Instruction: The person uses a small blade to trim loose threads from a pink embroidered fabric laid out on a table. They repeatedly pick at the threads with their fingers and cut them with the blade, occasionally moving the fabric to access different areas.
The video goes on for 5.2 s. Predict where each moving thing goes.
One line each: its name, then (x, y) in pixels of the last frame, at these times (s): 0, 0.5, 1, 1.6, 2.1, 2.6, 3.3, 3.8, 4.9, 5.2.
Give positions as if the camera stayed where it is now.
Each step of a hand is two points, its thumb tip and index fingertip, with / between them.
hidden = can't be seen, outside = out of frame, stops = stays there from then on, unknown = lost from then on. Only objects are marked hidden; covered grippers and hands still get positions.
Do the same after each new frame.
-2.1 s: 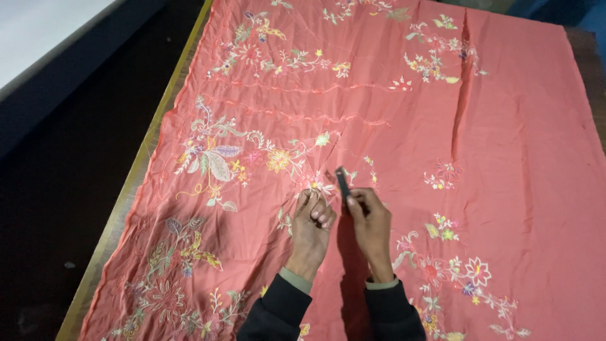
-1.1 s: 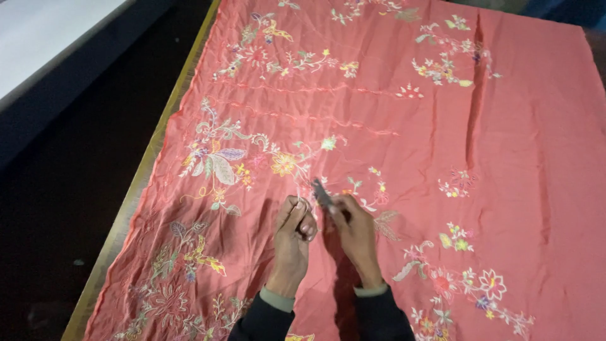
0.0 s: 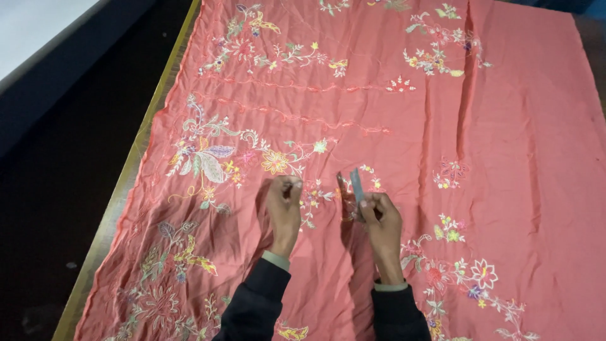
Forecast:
small metal blade: (357, 187) (332, 181) (321, 181) (320, 173) (342, 183) (342, 171) (251, 145) (351, 179) (319, 176) (321, 177)
small wad of white thread: hidden hidden hidden hidden hidden hidden (239, 172) hidden (303, 169) (310, 180)
left hand: (299, 185)/(300, 182) (292, 191)/(293, 184) (301, 199)/(300, 204) (278, 181)/(276, 173) (296, 165)/(292, 164) (303, 164)/(300, 165) (237, 172)/(239, 168) (320, 175)/(312, 169) (308, 168)/(312, 169) (317, 180)/(318, 180)
right hand: (363, 203)/(362, 198) (335, 196)/(337, 192) (326, 196)/(326, 192) (325, 191)/(325, 187) (345, 199)/(346, 195) (344, 187)/(344, 184) (262, 157)/(260, 152) (350, 195)/(352, 191) (323, 181)/(320, 175) (330, 187)/(326, 181)

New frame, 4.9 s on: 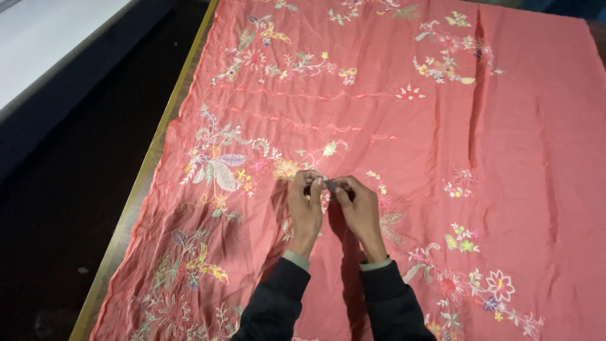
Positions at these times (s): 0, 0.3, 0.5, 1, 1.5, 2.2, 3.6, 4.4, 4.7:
small metal blade: (329, 185) (331, 186) (336, 202) (391, 201) (392, 182) (390, 180) (388, 203) (317, 260) (301, 215)
small wad of white thread: (313, 177) (321, 188) (325, 199) hidden hidden hidden hidden hidden hidden
left hand: (319, 177)/(323, 178) (327, 188)/(329, 188) (332, 191)/(333, 189) (339, 176)/(341, 176) (348, 179)/(346, 176) (350, 181)/(344, 181) (288, 213)/(286, 220) (203, 245)/(208, 237) (184, 227)/(197, 230)
right hand: (334, 189)/(330, 184) (341, 196)/(337, 190) (341, 204)/(336, 198) (399, 217)/(397, 210) (389, 195)/(393, 192) (388, 196)/(392, 192) (389, 221)/(393, 212) (311, 279)/(317, 279) (300, 231)/(304, 227)

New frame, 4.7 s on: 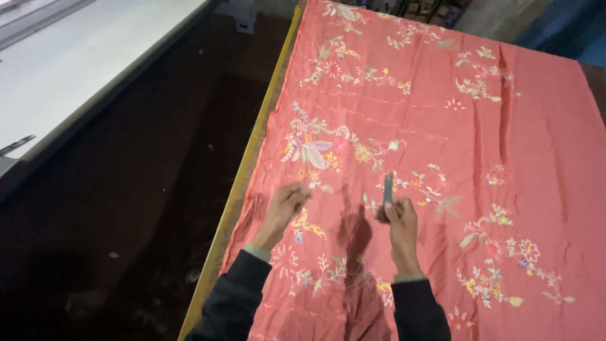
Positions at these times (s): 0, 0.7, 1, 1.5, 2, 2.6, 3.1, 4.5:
small metal blade: (388, 189) (352, 154) (360, 158) (360, 159) (360, 159) (339, 144) (315, 147) (320, 114)
pink embroidered fabric: (412, 175) (412, 175) (412, 175) (412, 175) (412, 175) (412, 160) (399, 150) (402, 145)
left hand: (303, 191)/(312, 195) (309, 150)/(314, 154) (324, 140)/(325, 140) (328, 148)/(334, 138) (330, 145)/(333, 147) (322, 144)/(329, 145) (291, 134)/(300, 133) (314, 128)/(314, 128)
right hand: (388, 202)/(390, 199) (357, 165)/(358, 162) (361, 170)/(363, 167) (363, 171)/(364, 169) (363, 172)/(364, 170) (341, 153)/(344, 152) (321, 158)/(321, 153) (327, 121)/(325, 116)

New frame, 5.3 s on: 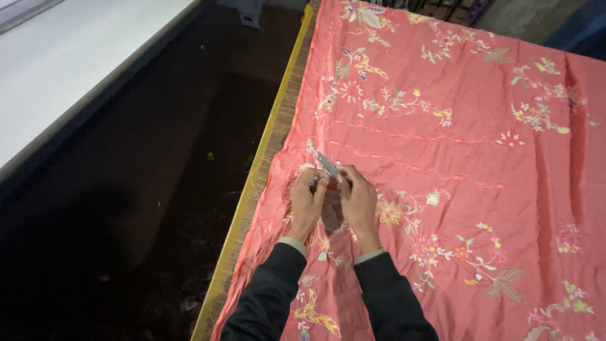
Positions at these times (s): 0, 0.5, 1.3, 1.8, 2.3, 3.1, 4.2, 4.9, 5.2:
small metal blade: (328, 165) (319, 183) (318, 183) (311, 191) (310, 210) (356, 260) (467, 335) (494, 258) (521, 263)
pink embroidered fabric: (437, 196) (436, 198) (435, 198) (434, 197) (433, 200) (432, 232) (432, 232) (435, 240) (435, 228)
small wad of white thread: hidden (303, 186) (295, 189) (293, 191) (292, 197) hidden (170, 298) hidden hidden
left hand: (323, 180)/(322, 179) (305, 184)/(308, 182) (298, 184)/(298, 181) (297, 190)/(297, 188) (293, 194)/(293, 191) (243, 201)/(257, 195) (152, 278)/(140, 235) (329, 252)/(312, 221) (323, 243)/(305, 211)
right hand: (341, 179)/(337, 172) (328, 194)/(325, 186) (326, 196)/(319, 186) (320, 198)/(314, 190) (320, 211)/(314, 201) (370, 277)/(368, 263) outside (500, 275)/(506, 261) (528, 274)/(526, 267)

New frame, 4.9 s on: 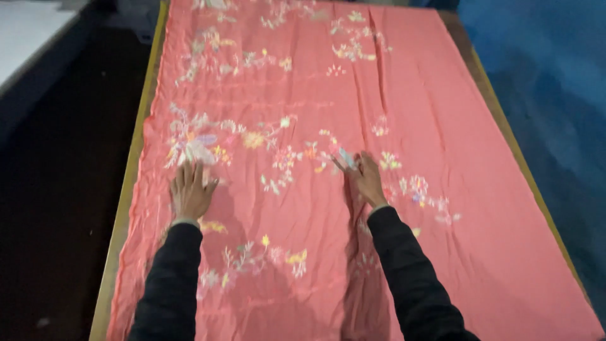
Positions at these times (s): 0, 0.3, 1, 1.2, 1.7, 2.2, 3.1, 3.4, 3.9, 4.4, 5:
small metal blade: (347, 159) (366, 156) (366, 165) (369, 163) (402, 147) (426, 143) (391, 134) (401, 156) (384, 138) (366, 93) (383, 125)
pink embroidered fabric: (317, 166) (314, 156) (320, 131) (319, 128) (320, 127) (335, 127) (345, 113) (350, 114) (334, 113) (311, 82) (300, 47)
left hand: (216, 184)/(198, 165) (211, 180)/(191, 159) (209, 188)/(188, 167) (212, 185)/(190, 165) (217, 184)/(190, 172) (376, 161)/(381, 156) (396, 152)/(400, 154) (395, 150)/(398, 152) (270, 143)/(272, 139) (194, 131)/(182, 117) (193, 152)/(191, 145)
right hand: (353, 169)/(357, 159) (370, 163)/(370, 159) (372, 171)/(378, 160) (375, 168)/(377, 164) (408, 153)/(406, 150) (427, 151)/(426, 151) (400, 141)/(399, 141) (408, 161)/(405, 161) (396, 142)/(393, 143) (370, 99)/(371, 100) (388, 129)/(387, 126)

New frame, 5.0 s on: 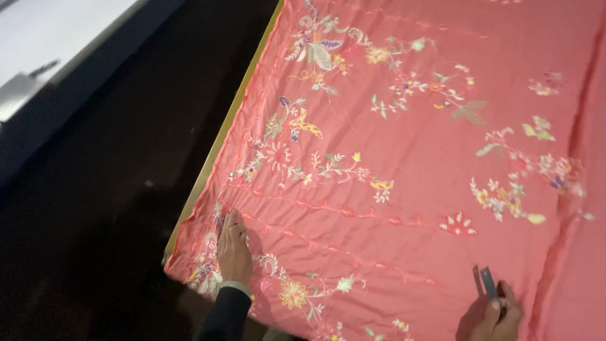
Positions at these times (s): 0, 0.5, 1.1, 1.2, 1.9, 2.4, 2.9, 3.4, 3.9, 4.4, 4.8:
small metal blade: (490, 284) outside outside (447, 336) (442, 338) (453, 145) (289, 129) (255, 255) outside (362, 310) (334, 328)
pink embroidered fabric: (407, 166) (408, 290) (408, 290) (408, 290) (408, 290) (407, 213) (369, 193) (348, 263) stops
long white thread strand: hidden hidden (317, 232) (336, 226) (315, 235) (310, 258) (287, 260) outside outside (49, 188) (80, 216)
left hand: (237, 235)/(238, 222) (311, 241)/(316, 227) (318, 232)/(324, 230) (319, 230)/(322, 230) (318, 232)/(314, 235) (309, 254)/(313, 255) (267, 265)/(280, 268) (190, 316)/(201, 304) outside outside (148, 309)/(146, 294)
right hand: (496, 297)/(496, 290) outside outside outside outside (465, 159)/(461, 150) (299, 141)/(299, 135) (261, 262)/(263, 253) outside (367, 326)/(366, 322) outside

